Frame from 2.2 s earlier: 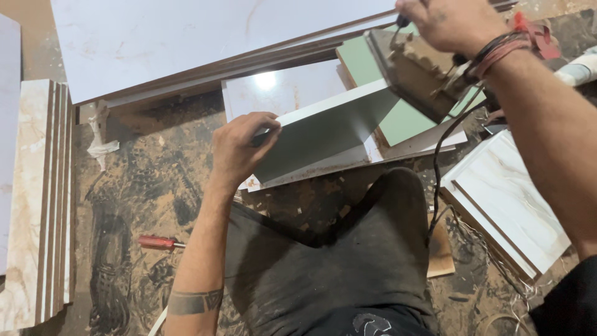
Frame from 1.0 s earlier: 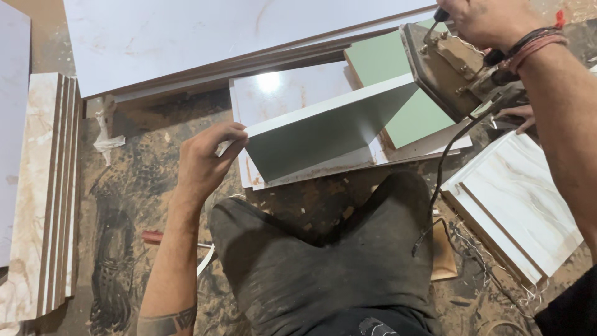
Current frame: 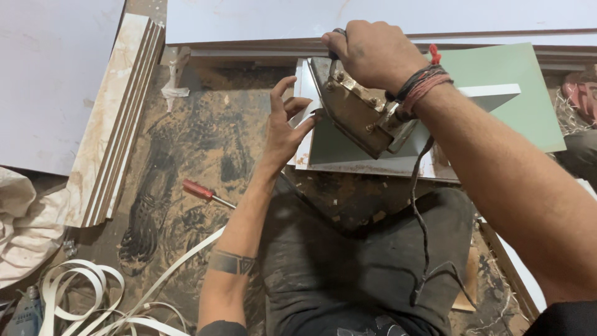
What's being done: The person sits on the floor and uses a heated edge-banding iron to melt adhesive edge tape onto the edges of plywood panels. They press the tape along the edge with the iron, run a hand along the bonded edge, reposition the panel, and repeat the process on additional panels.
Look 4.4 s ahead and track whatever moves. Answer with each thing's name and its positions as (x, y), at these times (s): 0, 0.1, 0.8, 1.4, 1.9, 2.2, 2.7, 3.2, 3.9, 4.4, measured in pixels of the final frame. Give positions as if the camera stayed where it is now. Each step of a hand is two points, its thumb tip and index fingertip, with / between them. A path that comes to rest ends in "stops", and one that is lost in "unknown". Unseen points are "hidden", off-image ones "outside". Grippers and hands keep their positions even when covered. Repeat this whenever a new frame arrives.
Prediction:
metal electric iron with black handle: (359, 107) (345, 109) (288, 113) (270, 116) (245, 147) (251, 153) (261, 137) (258, 135) (254, 132) (522, 233)
green laminated plywood panel: (401, 135) (393, 138) (332, 143) (321, 144) (318, 177) (314, 185) (299, 164) (295, 148) (319, 152) (295, 167)
long white edge-banding tape: (182, 261) (174, 258) (104, 256) (83, 262) (32, 332) outside (41, 335) stops
left hand: (322, 115)/(295, 73) (316, 117)/(284, 70) (259, 103)/(258, 112) (236, 112)/(238, 100) (217, 144)/(217, 123) (210, 152)/(211, 130) (198, 140)/(194, 118) (198, 138)/(197, 118) (203, 136)/(204, 115) (179, 160)/(184, 143)
right hand: (328, 37)/(357, 53) (313, 40)/(343, 55) (254, 47)/(287, 62) (232, 49)/(267, 64) (193, 68)/(240, 82) (196, 73)/(244, 88) (208, 56)/(257, 67) unknown

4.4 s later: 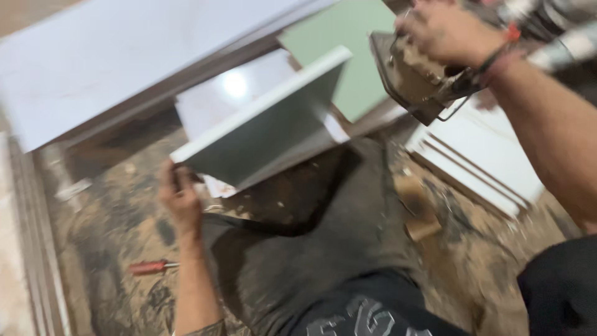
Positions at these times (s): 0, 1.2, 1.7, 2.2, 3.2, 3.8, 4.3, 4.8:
metal electric iron with black handle: (418, 75) (387, 212) (383, 218) (349, 235) stops
green laminated plywood panel: (266, 126) (217, 153) (210, 163) (165, 169) (102, 180) (125, 185) (95, 187) (123, 172)
left hand: (181, 163)/(177, 149) (108, 218)/(105, 209) (105, 222)/(103, 214) (68, 220)/(61, 207) (30, 216)/(18, 201) (20, 244)/(15, 228) (4, 234)/outside (13, 239)/outside
right hand: (402, 29)/(408, 32) (366, 176)/(375, 178) (362, 185)/(371, 183) (195, 69)/(214, 70) (150, 97)/(131, 60) outside (143, 69)/(153, 75) outside

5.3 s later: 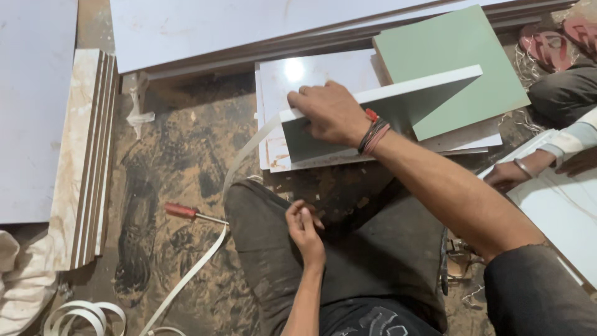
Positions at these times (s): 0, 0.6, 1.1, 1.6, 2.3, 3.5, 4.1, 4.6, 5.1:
green laminated plywood panel: (378, 114) (357, 98) (344, 121) (339, 115) (336, 118) (337, 114) (339, 111) (341, 112) (337, 103)
long white edge-banding tape: (207, 257) (207, 257) (248, 162) (224, 232) (222, 241) (217, 249) (214, 255) (200, 180) (221, 202)
left hand: (300, 209)/(300, 200) (322, 160)/(308, 135) (329, 106)/(320, 94) (326, 99)/(317, 87) (325, 99)/(318, 86) (325, 95)/(318, 81) (325, 95)/(317, 81) (335, 87)/(316, 74) (251, 95)/(247, 84)
right hand: (308, 126)/(300, 108) (417, 77)/(426, 44) (399, 103)/(415, 75) (275, 247)/(249, 244) (253, 291)/(246, 279) (258, 282)/(246, 267) (264, 282)/(249, 265) (417, 99)/(445, 78) (422, 62)/(441, 42)

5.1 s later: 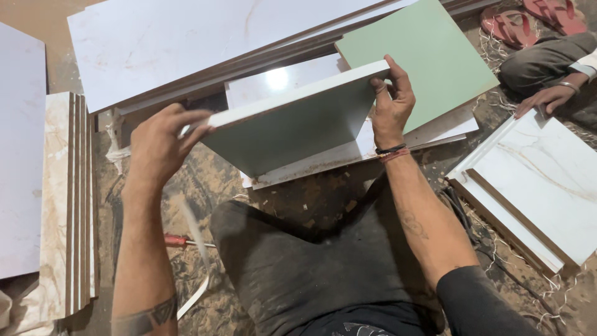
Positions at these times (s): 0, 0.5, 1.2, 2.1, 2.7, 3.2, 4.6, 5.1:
metal electric iron with black handle: (455, 207) hidden hidden (434, 210) (408, 80) (312, 59) (284, 81) (147, 134)
green laminated plywood panel: (297, 126) (298, 123) (330, 117) (318, 116) (284, 113) (265, 121) (230, 139) (223, 147)
long white edge-banding tape: (198, 238) (197, 228) (207, 209) (213, 170) (170, 195) (151, 206) (66, 307) (40, 324)
left hand: (212, 132)/(208, 121) (218, 136)/(217, 128) (312, 114)/(306, 95) (312, 97)/(308, 93) (287, 94)/(283, 92) (274, 94)/(269, 92) (177, 141)/(174, 140) (164, 147)/(160, 144)
right hand: (371, 76)/(385, 55) (383, 70)/(390, 58) (411, 58)/(416, 67) (425, 173)/(421, 188) (448, 39)/(453, 57) outside/(352, 6) (338, 8)/(341, 9) (176, 66)/(214, 69)

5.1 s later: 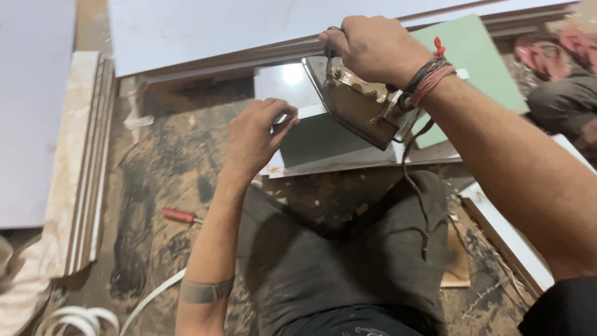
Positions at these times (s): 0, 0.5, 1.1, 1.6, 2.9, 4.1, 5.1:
metal electric iron with black handle: (356, 98) (277, 121) (240, 125) (228, 123) (220, 120) (285, 71) (456, 65)
green laminated plywood panel: (359, 129) (329, 138) (303, 145) (289, 148) (300, 141) (280, 116) (288, 111)
long white edge-banding tape: (159, 291) (112, 304) (96, 297) (82, 301) (104, 290) (122, 252) (122, 252)
left hand: (293, 120)/(289, 115) (243, 133)/(240, 125) (225, 125)/(227, 132) (211, 123)/(217, 131) (222, 147)/(211, 125) (218, 119)/(215, 102) (210, 124)/(209, 108)
right hand: (328, 34)/(354, 45) (246, 56)/(280, 85) (222, 59)/(244, 79) (212, 53)/(233, 70) (194, 47)/(221, 75) (277, 10)/(290, 24) (472, 2)/(470, 30)

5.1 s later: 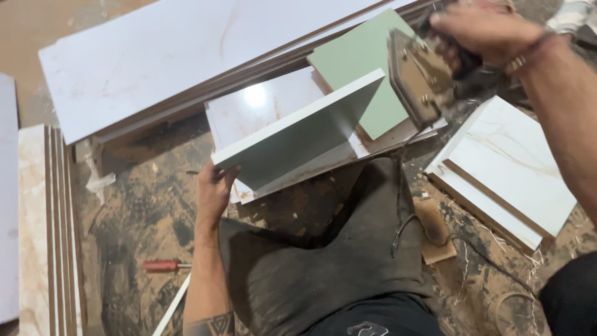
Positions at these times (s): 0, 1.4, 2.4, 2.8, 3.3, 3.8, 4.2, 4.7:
metal electric iron with black handle: (429, 77) (429, 214) (384, 215) (384, 215) (384, 215) (384, 215) (384, 215) hidden
green laminated plywood panel: (298, 138) (292, 144) (258, 140) (271, 133) (248, 142) (277, 140) (267, 161) (307, 221)
left hand: (237, 166)/(232, 153) (229, 179)/(226, 172) (198, 164)/(190, 152) (198, 168)/(185, 151) (195, 163)/(190, 156) (197, 183)/(189, 170) (199, 192)/(194, 179) (254, 255)/(260, 249)
right hand: (426, 26)/(429, 45) (430, 219)/(449, 209) (308, 74)/(304, 72) (108, 185)/(121, 150) (292, 64)/(295, 69) (124, 204)/(106, 168) (338, 88)/(340, 74) (376, 187)/(360, 190)

